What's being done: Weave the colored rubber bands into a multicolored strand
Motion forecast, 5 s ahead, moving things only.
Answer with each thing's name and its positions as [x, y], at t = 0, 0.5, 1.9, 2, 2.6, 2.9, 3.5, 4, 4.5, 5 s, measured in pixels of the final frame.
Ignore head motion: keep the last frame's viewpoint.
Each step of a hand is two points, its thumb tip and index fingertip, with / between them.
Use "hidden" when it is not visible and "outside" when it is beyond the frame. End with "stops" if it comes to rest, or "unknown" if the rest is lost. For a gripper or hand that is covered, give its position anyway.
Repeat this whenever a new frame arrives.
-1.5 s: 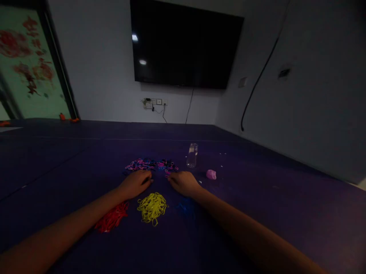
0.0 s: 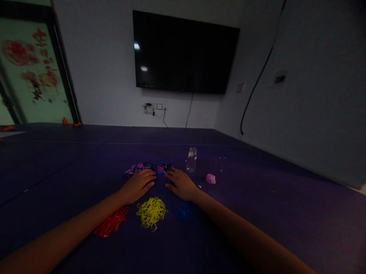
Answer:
left hand: [154, 183]/[158, 181] [158, 191]/[162, 178] [152, 169]/[155, 171] [151, 170]/[153, 172] [143, 165]/[145, 168] [158, 176]/[155, 178] [151, 176]/[151, 179] [154, 179]/[155, 178] [148, 183]/[155, 178] [150, 177]/[154, 177]
right hand: [165, 185]/[164, 176] [167, 183]/[164, 175] [169, 180]/[165, 179] [168, 179]/[165, 179] [152, 187]/[144, 187] [171, 176]/[167, 177] [166, 180]/[162, 178] [166, 181]/[164, 176] [166, 180]/[164, 179] [166, 180]/[165, 179]

